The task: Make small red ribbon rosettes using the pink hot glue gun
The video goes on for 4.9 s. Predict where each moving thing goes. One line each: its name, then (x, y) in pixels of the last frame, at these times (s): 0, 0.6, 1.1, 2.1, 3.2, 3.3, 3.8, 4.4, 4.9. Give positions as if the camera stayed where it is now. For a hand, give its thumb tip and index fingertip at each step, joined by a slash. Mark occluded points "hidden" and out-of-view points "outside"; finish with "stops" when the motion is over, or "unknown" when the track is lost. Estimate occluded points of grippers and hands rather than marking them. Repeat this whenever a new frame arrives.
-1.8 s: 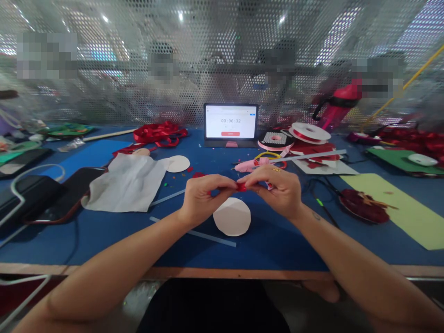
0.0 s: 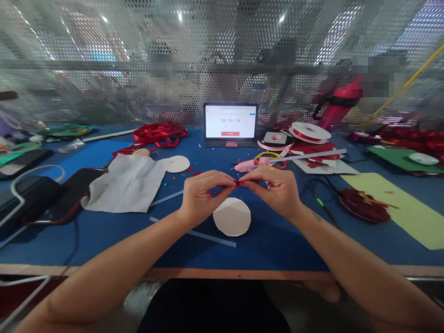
small red ribbon piece: (238, 183) (237, 183) (236, 184) (235, 185) (234, 186) (234, 186) (235, 185) (233, 186) (221, 184)
left hand: (236, 186)/(238, 188) (233, 184)/(235, 187) (232, 187)/(227, 177) (227, 193)/(234, 183) (226, 195)/(234, 181) (226, 195)/(235, 183) (231, 192)/(237, 181) (232, 187)/(231, 193) (225, 170)/(220, 179)
right hand: (244, 182)/(240, 183) (244, 183)/(240, 184) (246, 184)/(236, 188) (242, 188)/(239, 193) (240, 190)/(238, 195) (240, 191)/(237, 195) (241, 189)/(240, 193) (239, 185)/(236, 190) (245, 177)/(241, 182)

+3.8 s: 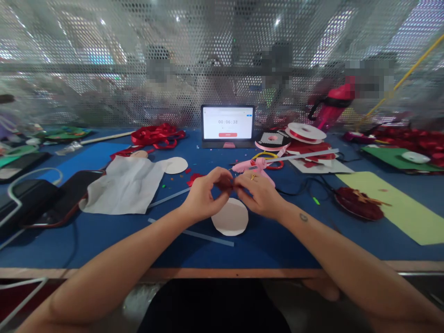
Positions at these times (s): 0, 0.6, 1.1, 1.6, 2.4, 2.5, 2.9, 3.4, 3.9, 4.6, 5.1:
small red ribbon piece: (232, 185) (230, 186) (218, 184) (216, 188) hidden hidden hidden hidden hidden hidden hidden
small red ribbon piece: hidden hidden hidden hidden hidden hidden hidden (206, 189) (206, 190) (230, 189) (235, 188)
left hand: (228, 192)/(234, 182) (229, 187)/(229, 194) (222, 171)/(218, 180) (224, 179)/(221, 182) (214, 181)/(211, 181) (210, 185)/(208, 185) (205, 193)/(205, 193) (205, 192)/(206, 192) (203, 191)/(205, 194) (230, 187)/(227, 188) (233, 234)/(234, 200)
right hand: (238, 189)/(237, 194) (236, 185)/(233, 190) (242, 177)/(238, 182) (245, 174)/(239, 179) (241, 178)/(241, 185) (240, 180)/(242, 188) (239, 181)/(242, 189) (237, 182)/(242, 190) (237, 183)/(241, 191) (232, 190)/(233, 190) (241, 183)/(239, 185)

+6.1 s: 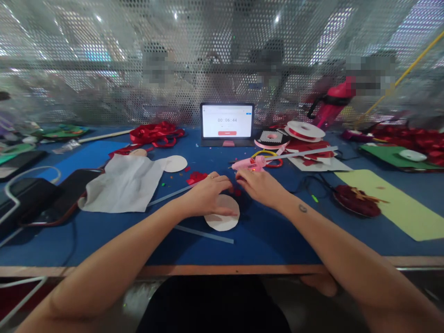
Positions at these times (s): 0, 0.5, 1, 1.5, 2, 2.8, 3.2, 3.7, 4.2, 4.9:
pink hot glue gun: (251, 163) (251, 163) (258, 161) (261, 176) (260, 177) (261, 176) (262, 178) (259, 178) (264, 171) hidden
left hand: (236, 215)/(232, 195) (238, 220)/(236, 206) stops
right hand: (240, 181)/(239, 182) (266, 179)/(276, 177) (259, 174)/(260, 174) (265, 187)/(275, 188) (265, 188)/(272, 190) (266, 187)/(275, 190) (266, 189)/(272, 191) (264, 189)/(271, 192) (270, 182)/(272, 181) unknown

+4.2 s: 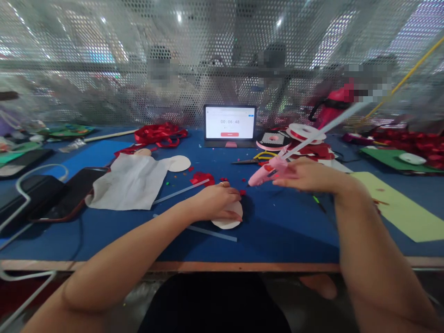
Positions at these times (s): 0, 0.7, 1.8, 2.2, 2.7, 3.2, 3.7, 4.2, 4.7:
pink hot glue gun: (268, 171) hidden (256, 163) stops
small red ribbon piece: (243, 192) (243, 192) (232, 191) (239, 186) stops
left hand: (240, 220)/(240, 203) (241, 219)/(240, 204) (234, 192)/(233, 187) (237, 187)/(234, 188) (236, 185)/(237, 187) (236, 186)/(237, 189) (237, 186)/(238, 188) (239, 186)/(240, 187) (236, 184)/(238, 185)

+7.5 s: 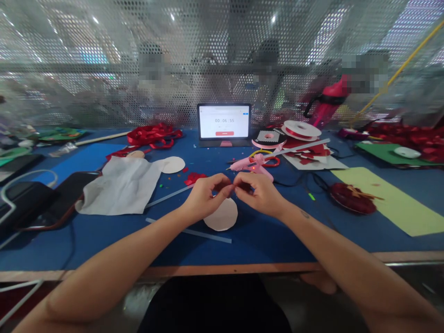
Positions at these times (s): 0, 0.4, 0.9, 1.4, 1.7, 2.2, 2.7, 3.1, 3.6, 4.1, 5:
pink hot glue gun: (249, 163) (249, 163) (249, 163) (249, 163) (249, 163) (249, 164) (253, 164) (243, 171) (251, 160) (248, 172) (244, 174)
small red ribbon piece: (232, 188) (226, 193) (219, 187) (213, 184) hidden hidden hidden hidden hidden hidden hidden
small red ribbon piece: hidden hidden hidden hidden hidden (204, 181) (205, 176) (207, 173) (216, 185) (221, 187) (220, 188)
left hand: (233, 189)/(232, 190) (229, 184)/(228, 190) (224, 175)/(224, 178) (215, 173)/(220, 170) (213, 170)/(213, 169) (204, 183)/(207, 184) (205, 176)/(205, 178) (204, 172)/(205, 173) (218, 186)/(217, 188) (217, 192)/(218, 194) (218, 194)/(220, 195)
right hand: (237, 190)/(238, 193) (236, 186)/(236, 192) (241, 179)/(239, 185) (251, 174)/(268, 185) (255, 174)/(274, 179) (248, 174)/(256, 174) (250, 176)/(254, 176) (242, 181)/(254, 182) (248, 173)/(253, 178) (246, 183)/(258, 184) (243, 185)/(257, 186)

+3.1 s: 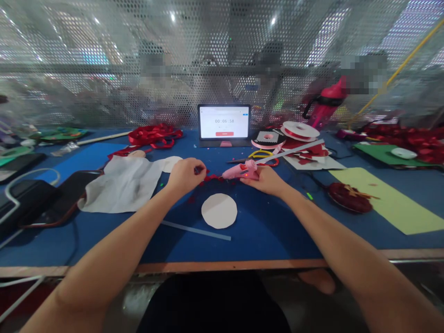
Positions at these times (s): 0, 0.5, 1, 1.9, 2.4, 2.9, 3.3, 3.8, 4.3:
pink hot glue gun: (242, 170) (250, 160) (247, 171) (243, 174) (244, 173) (245, 173) (245, 174) (238, 172) (233, 168)
small red ribbon piece: (207, 172) (216, 184) (221, 186) stops
left hand: (204, 171)/(206, 172) (217, 185)/(217, 187) (216, 191)/(218, 193) (217, 192)/(219, 194) stops
right hand: (241, 180)/(253, 181) (247, 172)/(252, 177) (245, 182)/(257, 184) (243, 185)/(256, 186) (243, 184)/(256, 184) (244, 183)/(255, 183) (245, 184)/(257, 183) (241, 181)/(252, 181) (239, 177)/(253, 176)

